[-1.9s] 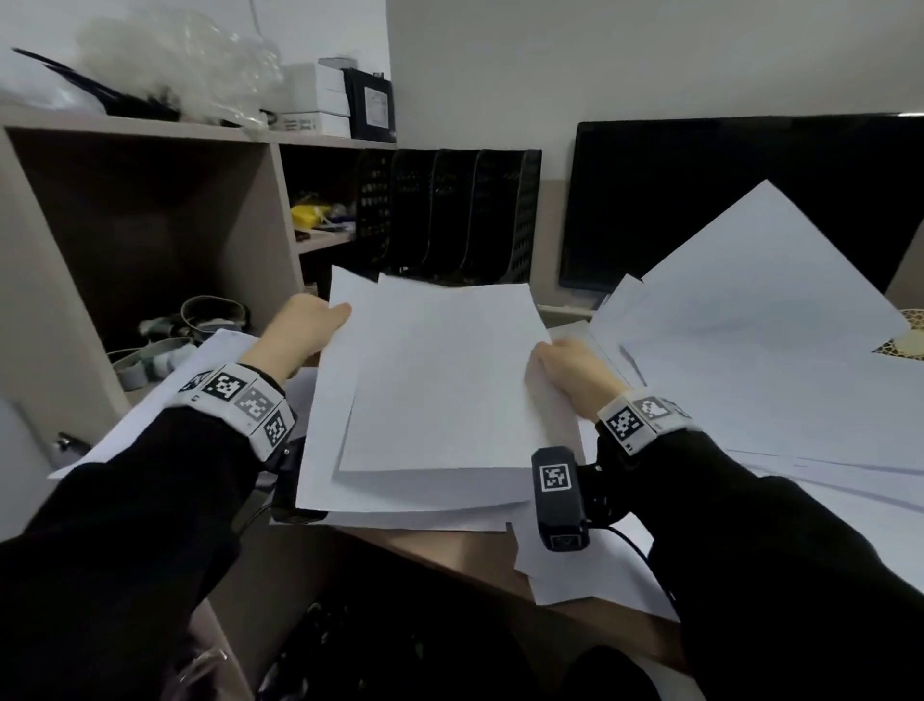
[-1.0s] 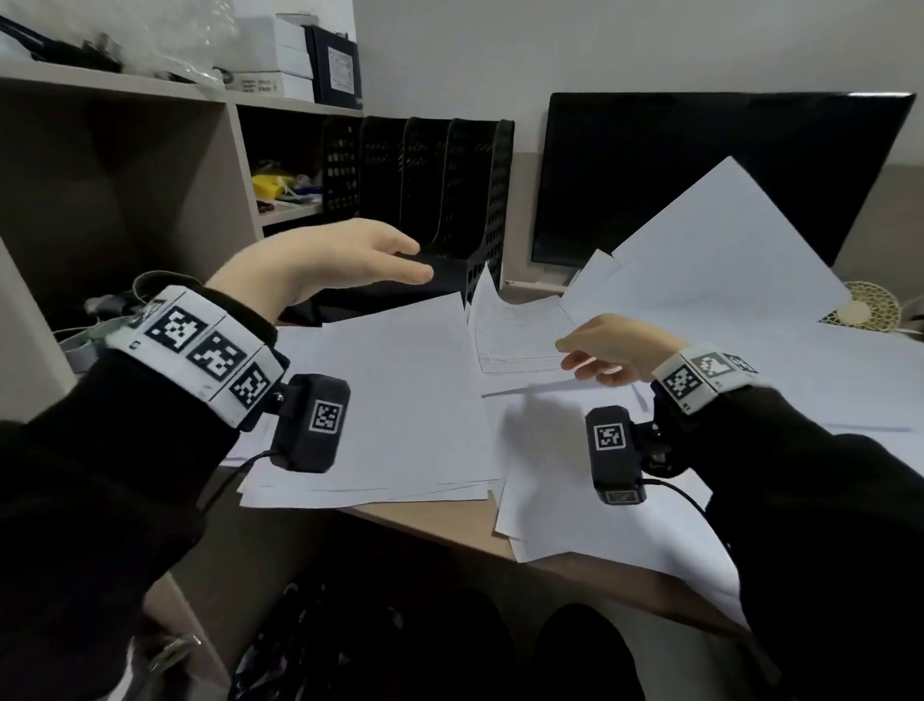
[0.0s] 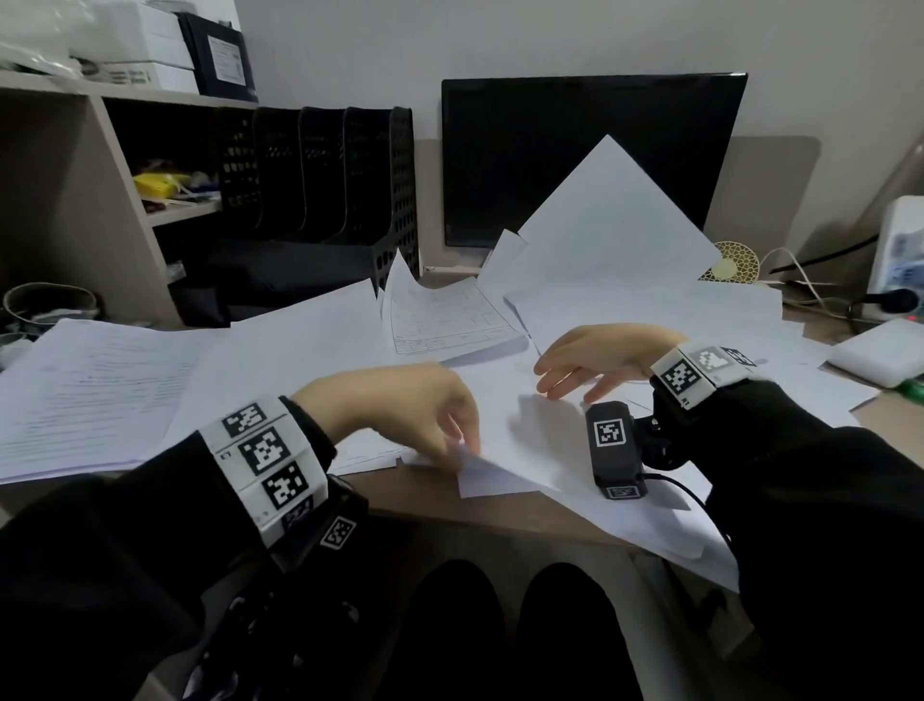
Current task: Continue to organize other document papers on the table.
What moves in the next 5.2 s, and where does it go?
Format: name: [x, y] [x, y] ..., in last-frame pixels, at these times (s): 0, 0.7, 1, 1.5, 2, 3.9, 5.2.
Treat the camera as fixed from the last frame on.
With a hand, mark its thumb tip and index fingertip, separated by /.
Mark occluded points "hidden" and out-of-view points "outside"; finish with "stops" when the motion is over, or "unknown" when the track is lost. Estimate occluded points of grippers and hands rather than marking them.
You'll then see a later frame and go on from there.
white sheet with a few lines of text: [556, 441] [513, 281] [509, 278] [513, 251] [566, 195] [157, 330] outside
blank white sheet: hidden hidden [517, 179] [489, 131] [388, 184] [351, 396] [351, 396]
left hand: [460, 461]/[476, 447] [470, 206]/[471, 209] [450, 172]/[452, 174] [377, 140]/[378, 153] [299, 111]/[285, 96] outside outside
right hand: [541, 365]/[538, 377] [591, 233]/[566, 274] [582, 247]/[603, 271] [632, 223]/[631, 236] [706, 222]/[694, 208] [327, 280]/[313, 275] [125, 345]/[120, 355]

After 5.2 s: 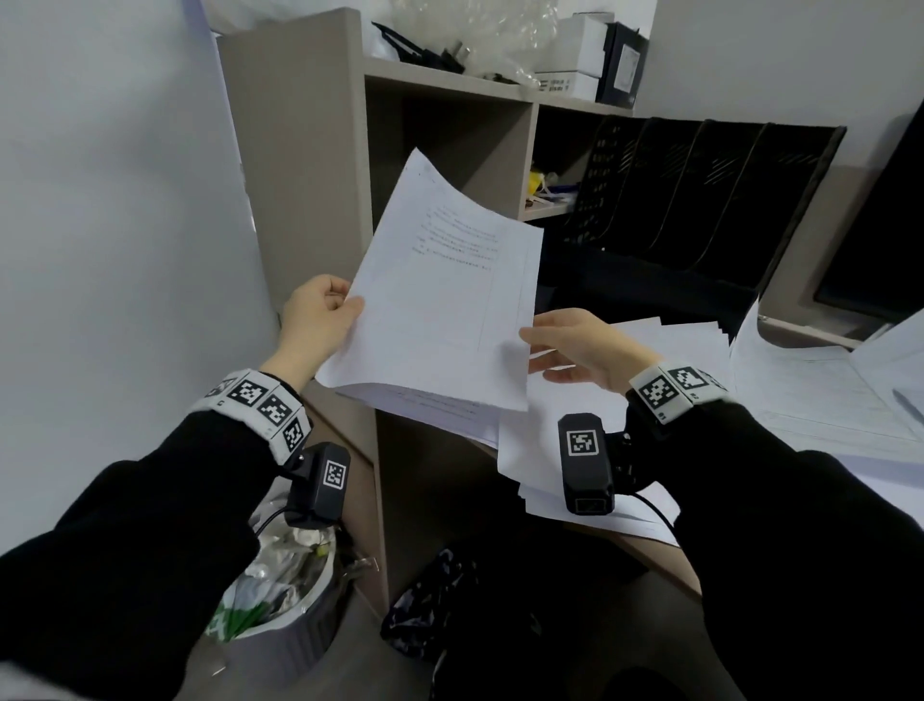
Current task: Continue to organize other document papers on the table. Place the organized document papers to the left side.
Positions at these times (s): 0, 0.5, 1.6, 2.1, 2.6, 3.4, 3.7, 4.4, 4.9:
white sheet with a few lines of text: [440, 296] [443, 355] [530, 368] stops
white sheet full of printed text: outside outside outside outside outside outside outside [721, 253] [501, 269]
left hand: [360, 297]/[354, 295] [375, 338]/[360, 342] [920, 435]/[867, 424] outside outside [869, 214]/[875, 229] [806, 261]/[817, 264] [593, 306]/[613, 284] [411, 308]/[409, 306]
right hand: [520, 334]/[511, 341] [523, 384]/[521, 378] [923, 491]/[921, 489] outside outside outside outside [818, 335]/[798, 318] [581, 339]/[579, 321]

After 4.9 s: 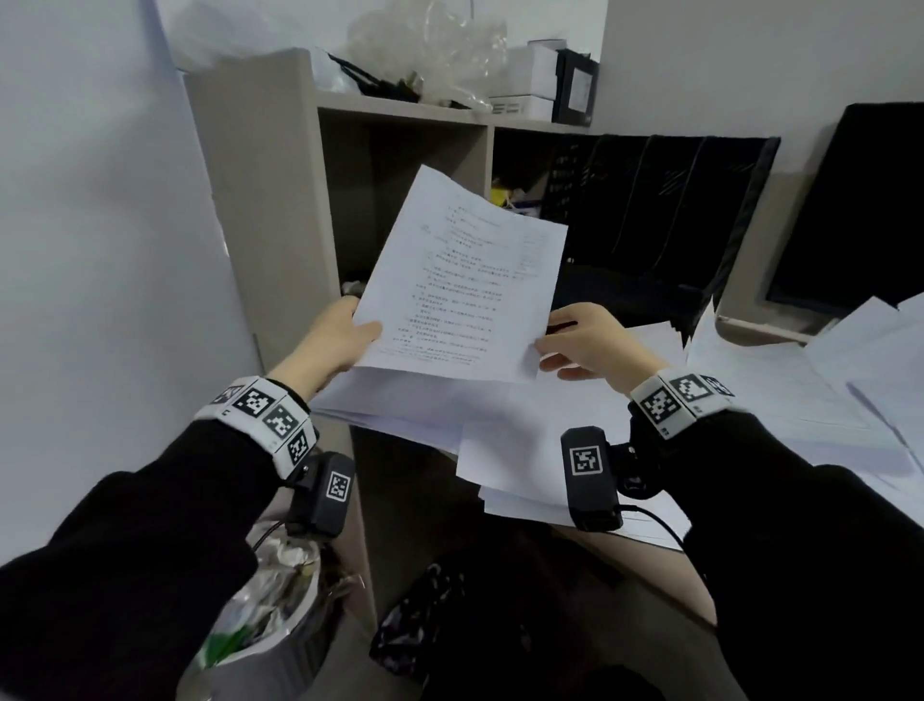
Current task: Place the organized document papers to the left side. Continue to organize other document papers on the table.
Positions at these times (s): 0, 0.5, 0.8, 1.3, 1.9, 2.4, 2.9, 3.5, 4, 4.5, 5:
white sheet full of printed text: [462, 282] [426, 370] [534, 348] stops
left hand: [375, 323]/[375, 321] [360, 375]/[344, 356] [369, 372]/[333, 339] [664, 366]/[633, 349] [882, 579]/[901, 502] outside outside outside [815, 249]/[815, 261] [825, 207]/[831, 214] [811, 220]/[803, 203]
right hand: [536, 344]/[537, 328] [499, 381]/[500, 389] [509, 386]/[509, 389] [673, 392]/[672, 401] outside outside outside outside outside outside outside

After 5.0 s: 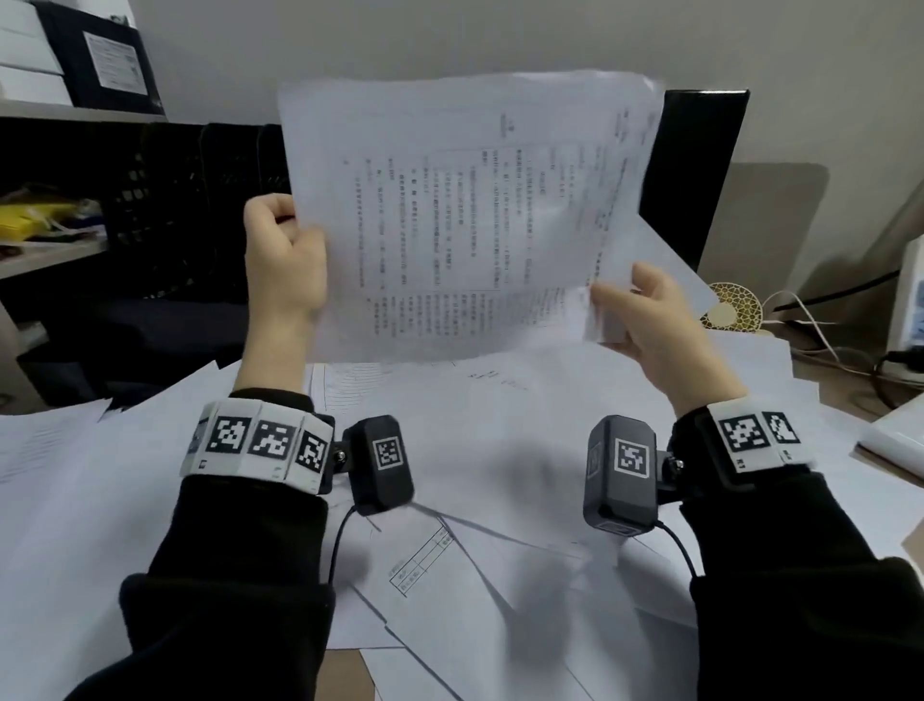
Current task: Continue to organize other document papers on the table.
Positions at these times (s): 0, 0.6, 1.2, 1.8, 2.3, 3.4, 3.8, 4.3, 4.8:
printed form with title and side column: [462, 224] [477, 289] [441, 261] [419, 266] [404, 290] [370, 253] [420, 223] [476, 109] [434, 130]
printed worksheet with answer lines: [505, 448] [505, 448] [514, 470] [612, 276] [475, 330] [501, 291] [594, 322] [536, 342] [547, 354]
left hand: [312, 220]/[296, 201] [394, 250]/[386, 259] [350, 246]/[359, 245] [330, 256]/[338, 256] [379, 286]/[403, 270] [384, 274]/[362, 214] [339, 258]/[376, 217] [376, 151]/[374, 70] [319, 176]/[320, 114]
right hand: [589, 285]/[586, 273] [635, 225]/[603, 254] [572, 431]/[580, 404] [739, 246]/[726, 241] [452, 332]/[440, 331] [594, 310]/[595, 303] [669, 248]/[650, 239] [564, 299]/[552, 301] [617, 295]/[609, 296]

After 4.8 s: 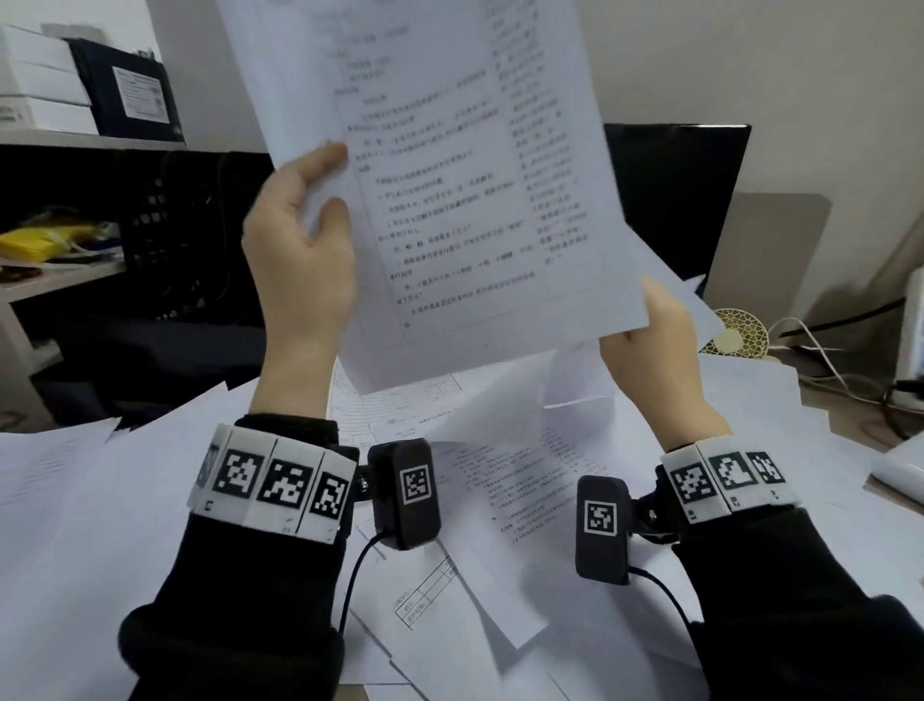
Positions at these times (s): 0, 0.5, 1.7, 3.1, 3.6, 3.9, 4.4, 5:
printed form with title and side column: [448, 166] [388, 184] [378, 211] [331, 255] [383, 219] [403, 190] [378, 149] [361, 258]
printed worksheet with answer lines: [556, 383] [604, 335] [490, 469] [490, 469] [490, 469] [490, 469] [490, 469] [490, 425]
printed form with title and side column: [520, 491] [520, 491] [521, 570] [655, 214] [640, 200] [592, 213] [530, 233] [347, 225]
left hand: [336, 209]/[339, 151] [310, 228]/[300, 173] [304, 252]/[296, 206] [281, 302]/[271, 245] [330, 273]/[329, 214] [369, 258]/[371, 197] [440, 262]/[399, 192] [266, 257]/[263, 228]
right hand: [624, 323]/[616, 325] [648, 286]/[614, 306] [581, 443]/[591, 450] [764, 242]/[744, 245] [736, 243]/[721, 246] [708, 248]/[696, 254] [640, 268]/[617, 280] [616, 361]/[608, 356]

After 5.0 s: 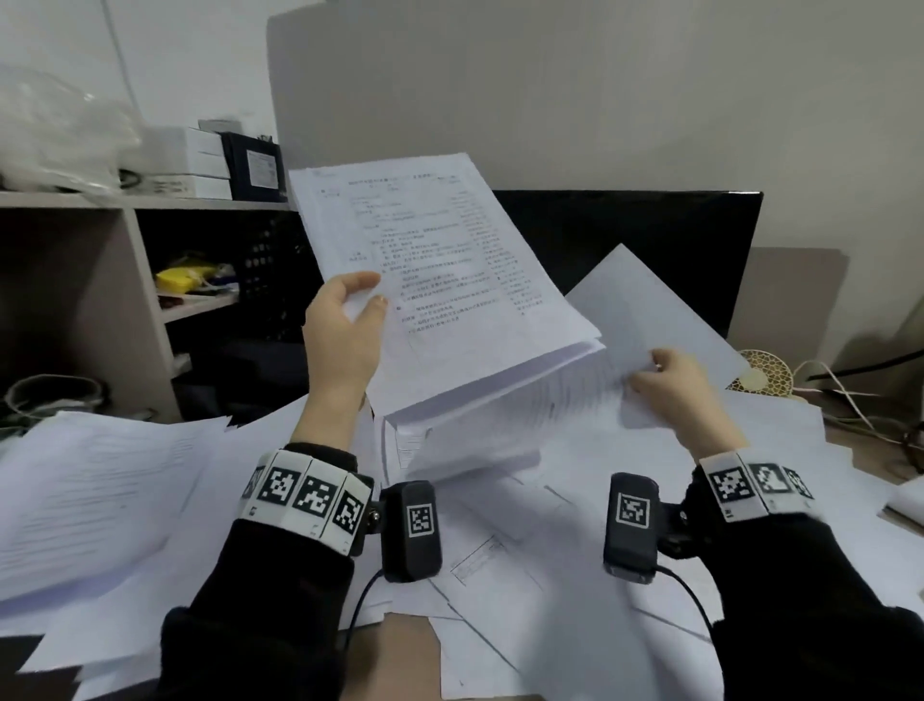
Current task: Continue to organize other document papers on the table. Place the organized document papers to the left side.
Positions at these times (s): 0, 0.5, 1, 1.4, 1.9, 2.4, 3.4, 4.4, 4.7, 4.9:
white sheet full of printed text: [94, 499] [94, 499] [94, 499] [94, 499] [94, 499] [57, 493] [49, 493] [61, 434] [18, 472] [11, 486]
printed form with title and side column: [440, 296] [318, 305] [105, 320] [73, 349] [225, 367] [244, 384] [246, 399] hidden hidden hidden
printed worksheet with answer lines: [534, 412] [428, 278] [204, 392] [62, 375] [146, 394] [168, 409] [170, 426] hidden hidden hidden
printed form with title and side column: [440, 275] [315, 279] [95, 297] [70, 337] [222, 359] [241, 376] [244, 390] [67, 511] [41, 531] hidden
stack of printed documents: [94, 513] [94, 513] [94, 513] [94, 513] [94, 513] [59, 514] [64, 517] [55, 476] [32, 501] [22, 522]
left hand: [376, 294]/[376, 275] [236, 305]/[177, 282] [5, 340]/outside outside outside/[25, 579] [5, 549]/[6, 562] [22, 595]/[46, 549] outside outside outside/[14, 505]
right hand: [637, 384]/[630, 379] [428, 376]/[439, 352] [251, 330]/[212, 354] [196, 391]/[178, 390] [275, 405]/[266, 407] [289, 415]/[288, 410] [299, 433]/[297, 428] [151, 486]/[125, 485] [103, 505]/[70, 502] [106, 473]/[95, 499]

